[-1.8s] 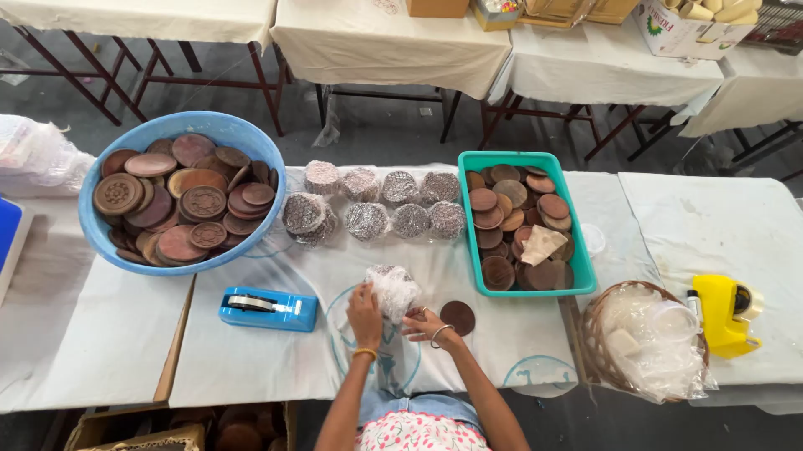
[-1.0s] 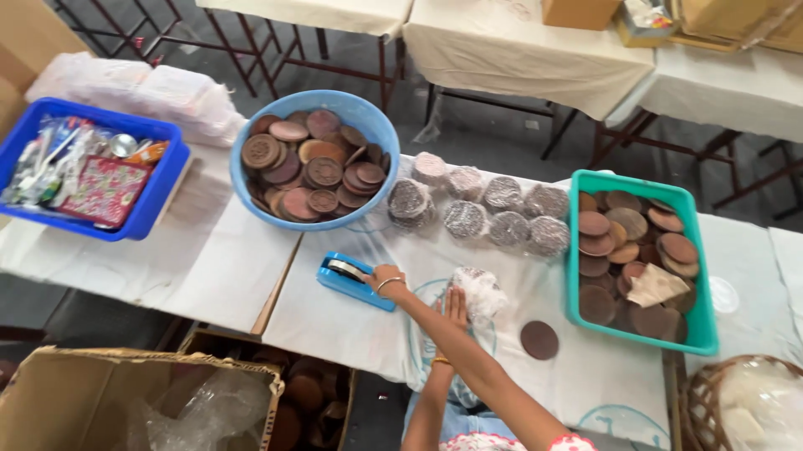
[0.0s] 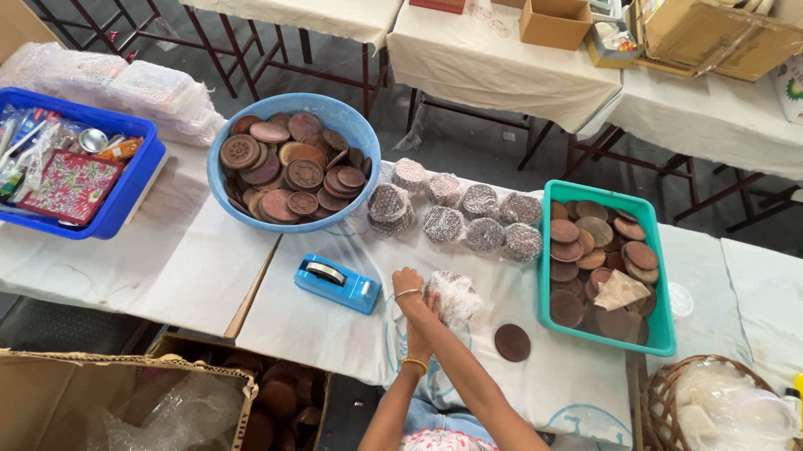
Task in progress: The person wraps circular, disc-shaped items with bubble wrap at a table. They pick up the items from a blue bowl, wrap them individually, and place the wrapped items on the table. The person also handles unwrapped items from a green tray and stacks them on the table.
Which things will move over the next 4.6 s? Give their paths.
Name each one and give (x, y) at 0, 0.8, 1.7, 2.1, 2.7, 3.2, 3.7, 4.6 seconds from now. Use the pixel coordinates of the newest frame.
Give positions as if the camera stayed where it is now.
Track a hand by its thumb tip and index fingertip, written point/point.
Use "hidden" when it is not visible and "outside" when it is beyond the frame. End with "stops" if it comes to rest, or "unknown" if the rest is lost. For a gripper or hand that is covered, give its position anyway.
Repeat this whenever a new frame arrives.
large bubble-wrapped round bundle: (453, 296) (437, 307) (430, 313) stops
left hand: (441, 314)/(436, 290) (424, 304)/(414, 292) (404, 296)/(400, 285) (415, 306)/(408, 293) (418, 313)/(402, 290) (409, 310)/(406, 306) (420, 302)/(407, 305) (427, 317)/(409, 299)
right hand: (387, 282)/(397, 279) (440, 313)/(442, 319) (426, 325)/(430, 302) (437, 322)/(453, 309) (440, 330)/(462, 314) (439, 331)/(467, 311) (442, 331)/(464, 311) (446, 327)/(455, 324)

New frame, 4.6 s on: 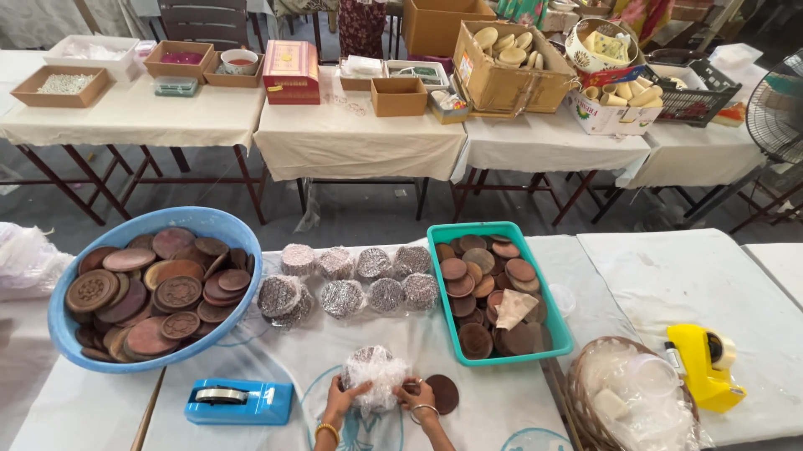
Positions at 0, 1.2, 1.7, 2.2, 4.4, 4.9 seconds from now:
large bubble-wrapped round bundle: (375, 377) (366, 352) (407, 346) (408, 334) hidden hidden
small bubble-wrapped round bundle: (413, 261) (413, 261) (413, 261) (413, 261) (410, 244) (412, 251)
left hand: (371, 382)/(350, 371) (376, 372)/(341, 354) (394, 374)/(408, 353) (400, 338)/(399, 332) (408, 239)/(382, 243) (411, 258)/(392, 243)
right hand: (393, 386)/(402, 380) (401, 360)/(393, 364) (434, 343)/(410, 342) (439, 334)/(425, 329) unknown

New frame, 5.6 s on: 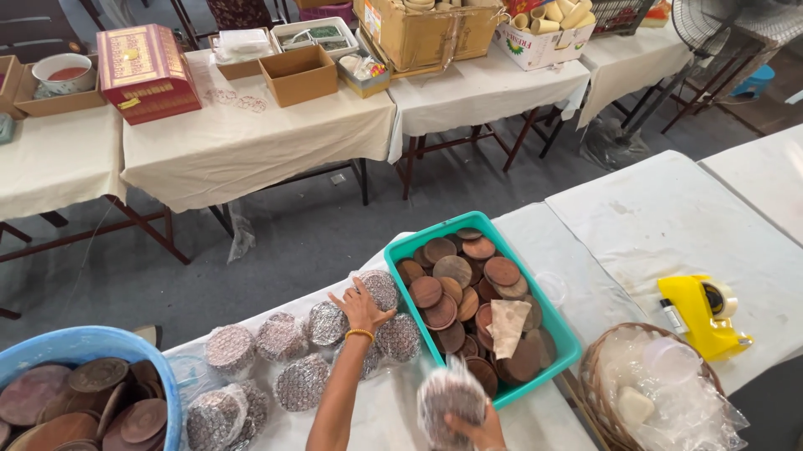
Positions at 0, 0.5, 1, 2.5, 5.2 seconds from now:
large bubble-wrapped round bundle: (450, 403) (394, 284) (380, 291) (371, 291) (371, 291)
left hand: (397, 312)/(351, 277) (389, 403)/(362, 384) outside unknown
right hand: (448, 410)/(461, 384) (391, 282)/(415, 268) (368, 319)/(403, 284) outside unknown

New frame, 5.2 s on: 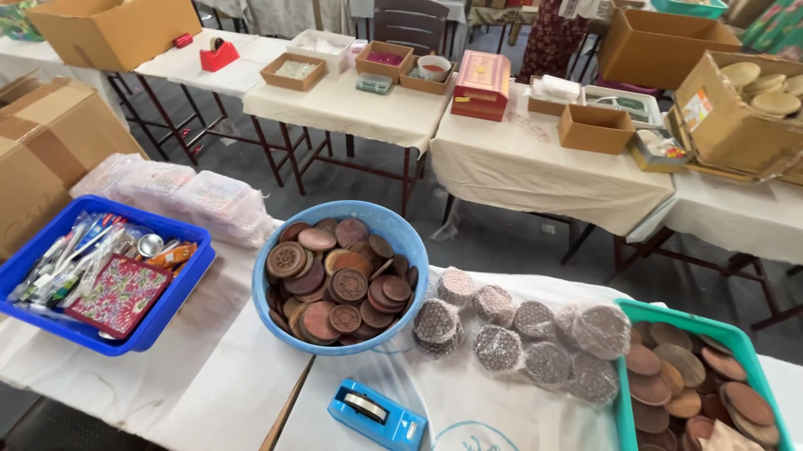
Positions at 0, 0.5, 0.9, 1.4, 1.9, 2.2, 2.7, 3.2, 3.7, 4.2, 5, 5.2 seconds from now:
brown wooden bowl: hidden hidden hidden (541, 429) (575, 405) (555, 405) (583, 432) (597, 432) (555, 390) (574, 429) (565, 406) outside
beige sandpaper piece: (730, 440) (730, 440) (730, 440) (708, 439) (683, 428) (553, 393) (582, 399) (585, 410) (545, 406) (572, 366) (541, 409) (570, 408)

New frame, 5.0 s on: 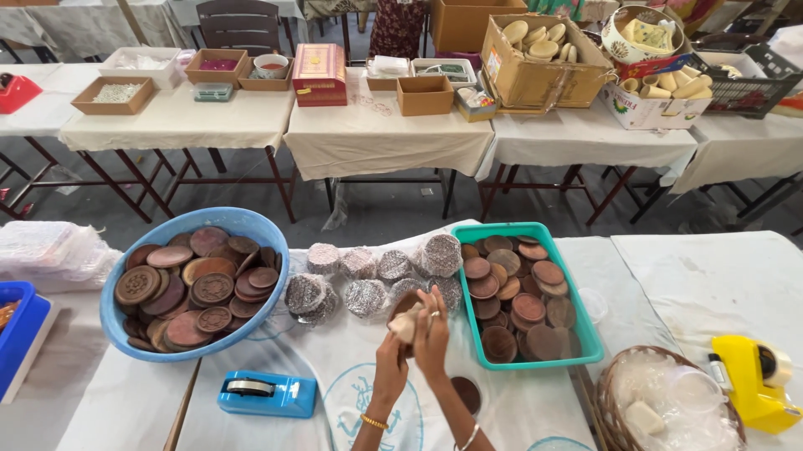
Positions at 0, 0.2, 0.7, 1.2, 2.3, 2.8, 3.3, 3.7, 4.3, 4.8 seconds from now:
brown wooden bowl: (408, 313) (420, 341) (418, 323) (395, 308) (415, 332) (399, 337) (404, 321) (399, 320) (388, 310) (388, 308)
beige sandpaper piece: (403, 326) (432, 318) (452, 317) (384, 320) (434, 302) (393, 329) (413, 324) (410, 314) (398, 292) (408, 281)
left hand: (402, 348)/(407, 334) (403, 349)/(414, 334) (383, 333)/(396, 327) (401, 347)/(403, 350) (395, 337)/(403, 328) (388, 349)/(392, 331) (381, 331)/(395, 329) (379, 330)/(394, 324) (369, 317)/(384, 314) (365, 312)/(377, 303)
right hand: (423, 312)/(425, 290) (436, 296)/(415, 299) (458, 314)/(441, 302) (396, 308)/(396, 292) (437, 286)/(415, 290) (407, 317)/(399, 309) (428, 323)/(437, 303) (418, 312)/(428, 287) (413, 290)/(423, 270) (416, 282)/(425, 267)

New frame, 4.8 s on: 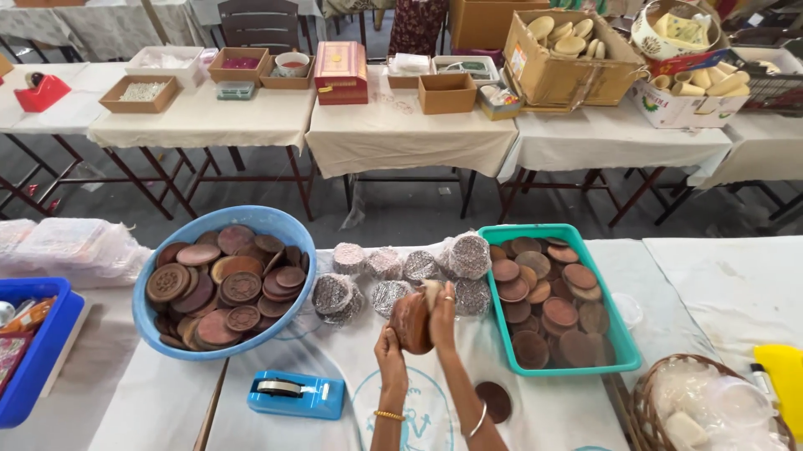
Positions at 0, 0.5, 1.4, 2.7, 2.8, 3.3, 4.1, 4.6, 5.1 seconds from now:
brown wooden bowl: (412, 322) (402, 341) (406, 355) (399, 352) (399, 355) (398, 349) (408, 350) (405, 365) (409, 373)
beige sandpaper piece: (432, 294) (414, 333) (407, 364) (407, 351) (405, 349) (404, 355) (411, 352) (412, 381) (417, 361)
left hand: (388, 327)/(401, 317) (380, 324)/(412, 324) (369, 350)/(390, 328) (369, 342)/(405, 330) (373, 344)/(408, 332) (366, 340)/(393, 321) (378, 338)/(411, 328) (376, 352)/(409, 347) (385, 359)/(409, 348)
right hand: (440, 296)/(448, 279) (441, 325)/(429, 327) (404, 371)/(399, 355) (405, 347)/(394, 334) (407, 342)/(399, 331) (400, 359)/(394, 348) (408, 353)/(404, 340) (408, 393)/(400, 377) (418, 369)/(413, 356)

